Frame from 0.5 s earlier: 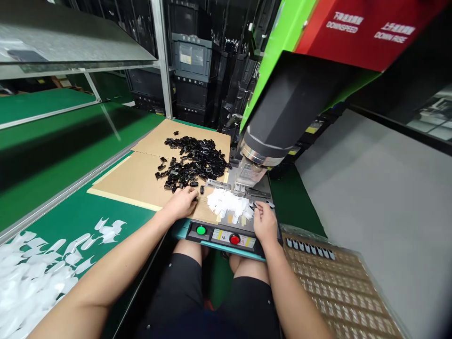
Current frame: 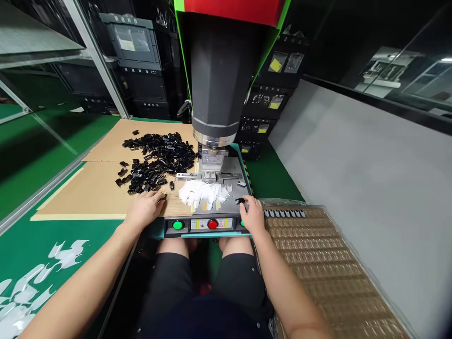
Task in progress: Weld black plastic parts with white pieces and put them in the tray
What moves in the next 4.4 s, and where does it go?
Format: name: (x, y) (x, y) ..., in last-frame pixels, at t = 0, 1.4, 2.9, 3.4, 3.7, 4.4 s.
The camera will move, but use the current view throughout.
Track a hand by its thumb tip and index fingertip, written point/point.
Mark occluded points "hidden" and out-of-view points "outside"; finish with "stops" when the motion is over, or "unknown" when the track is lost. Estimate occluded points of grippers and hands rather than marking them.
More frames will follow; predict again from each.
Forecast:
black plastic clip part: (164, 197) (207, 176) hidden hidden (208, 175) (202, 181)
black plastic clip part: (240, 201) (213, 176) hidden hidden (214, 175) (220, 182)
left hand: (162, 201)/(162, 198) (205, 181)/(205, 173) (203, 200)/(197, 183) (206, 197)/(198, 181) (201, 184)/(198, 174) (205, 184)/(203, 179)
right hand: (242, 204)/(241, 197) (216, 181)/(215, 172) (216, 201)/(222, 185) (217, 198)/(221, 183) (221, 187)/(224, 176) (219, 185)/(219, 179)

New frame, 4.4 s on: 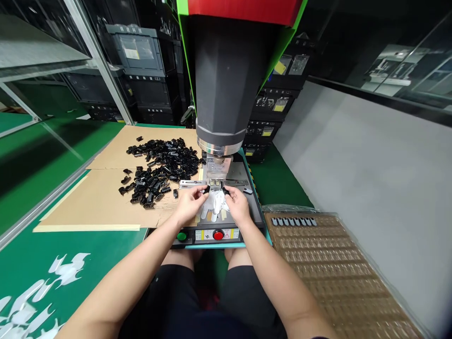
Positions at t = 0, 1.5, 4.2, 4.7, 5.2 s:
black plastic clip part: (206, 189) (208, 222) hidden hidden hidden
black plastic clip part: (225, 190) (221, 223) (325, 227) (318, 224) (319, 222)
left hand: (210, 194)/(208, 187) (207, 223)/(210, 216) unknown
right hand: (224, 193)/(224, 187) (224, 221)/(222, 213) (327, 229)/(333, 225) (324, 226)/(326, 222) (273, 207)/(271, 203)

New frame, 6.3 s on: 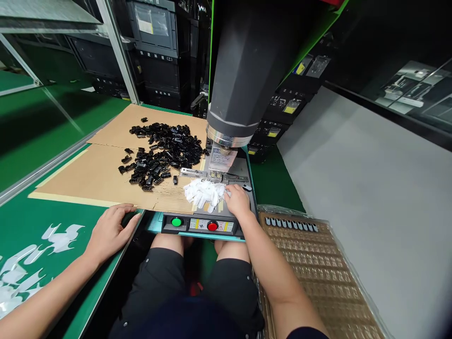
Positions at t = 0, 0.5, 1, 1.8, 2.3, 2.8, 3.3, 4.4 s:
small pile of white plastic pieces: (206, 193) (206, 193) (206, 193) (206, 193) (206, 193) (206, 193) (205, 193) (218, 192)
left hand: (138, 216)/(135, 210) (139, 217)/(135, 211) (139, 217)/(136, 211) (204, 226)/(210, 221) (185, 194)/(185, 195) (185, 196)/(183, 191) (186, 198)/(184, 191) (218, 200)/(207, 176)
right hand: (226, 193)/(224, 188) (227, 192)/(227, 191) (232, 191)/(233, 192) (218, 216)/(217, 218) (227, 193)/(224, 187) (234, 190)/(231, 187) (227, 189)/(222, 188) (238, 193)/(233, 187)

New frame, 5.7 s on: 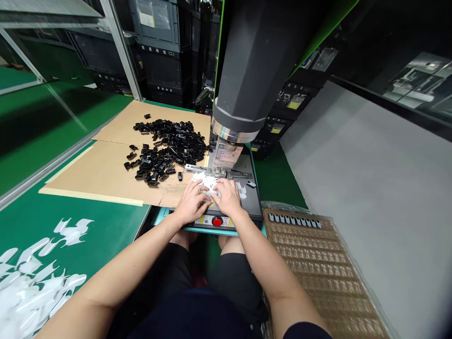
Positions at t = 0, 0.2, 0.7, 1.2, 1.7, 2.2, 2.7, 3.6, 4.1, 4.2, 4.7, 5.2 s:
left hand: (207, 203)/(209, 201) (208, 205)/(211, 204) (200, 200)/(200, 195) (201, 200)/(196, 194) (202, 198)/(197, 196) (203, 196)/(200, 192) (202, 198)/(201, 195) (193, 196)/(193, 190) (194, 194)/(192, 185) (195, 191)/(196, 186) (197, 189)/(199, 185) (201, 184)/(201, 183)
right hand: (213, 194)/(213, 191) (222, 193)/(221, 193) (213, 195)/(214, 190) (210, 194)/(210, 190) (210, 195)/(209, 190) (211, 191)/(208, 190) (240, 186)/(238, 183) (210, 194)/(211, 189) (206, 189)/(209, 186) stops

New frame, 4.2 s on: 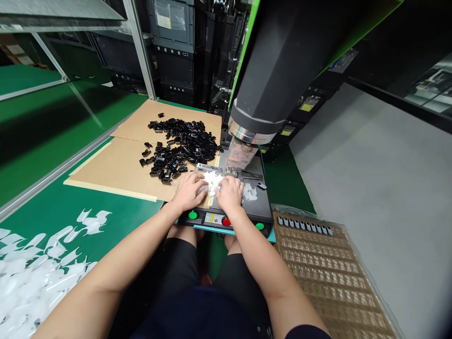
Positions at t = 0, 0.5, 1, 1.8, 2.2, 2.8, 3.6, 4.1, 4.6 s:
small pile of white plastic pieces: (214, 182) (216, 182) (217, 184) (209, 184) (219, 187) (220, 187) (223, 188) stops
left hand: (207, 190)/(208, 186) (208, 189)/(211, 185) (212, 184)/(213, 183) (194, 184)/(193, 182) (202, 182)/(203, 182) (196, 178)/(197, 178) (210, 183)/(205, 181) (210, 186)/(205, 182) (208, 185)/(208, 181)
right hand: (218, 189)/(219, 185) (218, 189)/(220, 186) (219, 189)/(219, 184) (223, 191)/(219, 190) (240, 198)/(237, 194) stops

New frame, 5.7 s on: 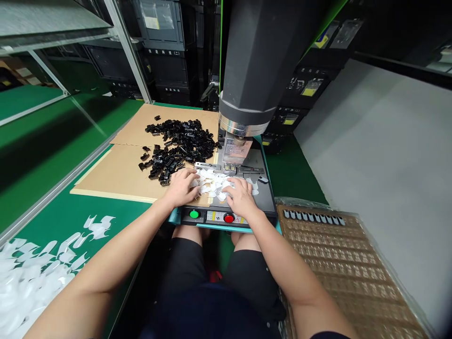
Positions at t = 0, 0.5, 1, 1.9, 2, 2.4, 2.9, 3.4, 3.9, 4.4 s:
left hand: (198, 187)/(199, 179) (203, 195)/(199, 179) (219, 196)/(221, 185) (212, 199)/(214, 193) (211, 199)/(212, 192) (208, 196)/(208, 191) (208, 195)/(206, 181) (210, 196)/(206, 179) (212, 198)/(208, 178) (218, 191)/(212, 176)
right hand: (229, 196)/(223, 192) (227, 191)/(223, 189) (228, 185)/(224, 180) (218, 183)/(217, 180) (217, 183)/(217, 181) (216, 185)/(216, 181) (224, 186)/(221, 185) (214, 181)/(215, 181) (237, 185)/(238, 177) (232, 188)/(236, 177)

